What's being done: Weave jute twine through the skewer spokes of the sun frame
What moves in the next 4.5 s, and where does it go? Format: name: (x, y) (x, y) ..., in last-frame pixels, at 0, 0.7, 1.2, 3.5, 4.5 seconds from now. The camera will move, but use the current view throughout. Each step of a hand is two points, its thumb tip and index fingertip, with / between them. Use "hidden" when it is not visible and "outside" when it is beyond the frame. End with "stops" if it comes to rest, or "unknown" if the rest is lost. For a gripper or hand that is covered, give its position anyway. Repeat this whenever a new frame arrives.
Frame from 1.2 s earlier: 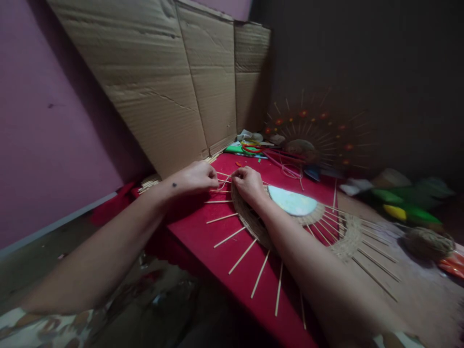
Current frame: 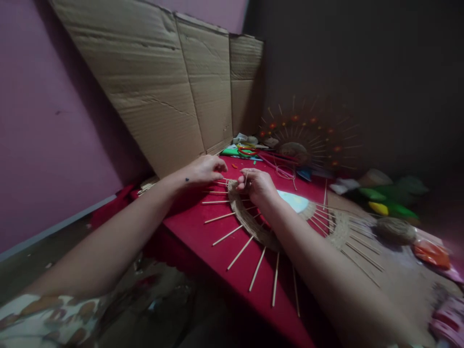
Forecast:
semicircular sun frame with skewer spokes: (286, 230) (283, 229) (279, 229) (273, 219) (273, 223)
jute twine strand: (239, 181) (247, 190) (297, 191) hidden (230, 195)
left hand: (223, 180)/(226, 179) (230, 192)/(234, 189) (230, 193)/(230, 192) (229, 188)/(225, 187) (225, 184)/(227, 186)
right hand: (242, 172)/(244, 169) (264, 201)/(259, 193) (317, 187)/(313, 180) unknown

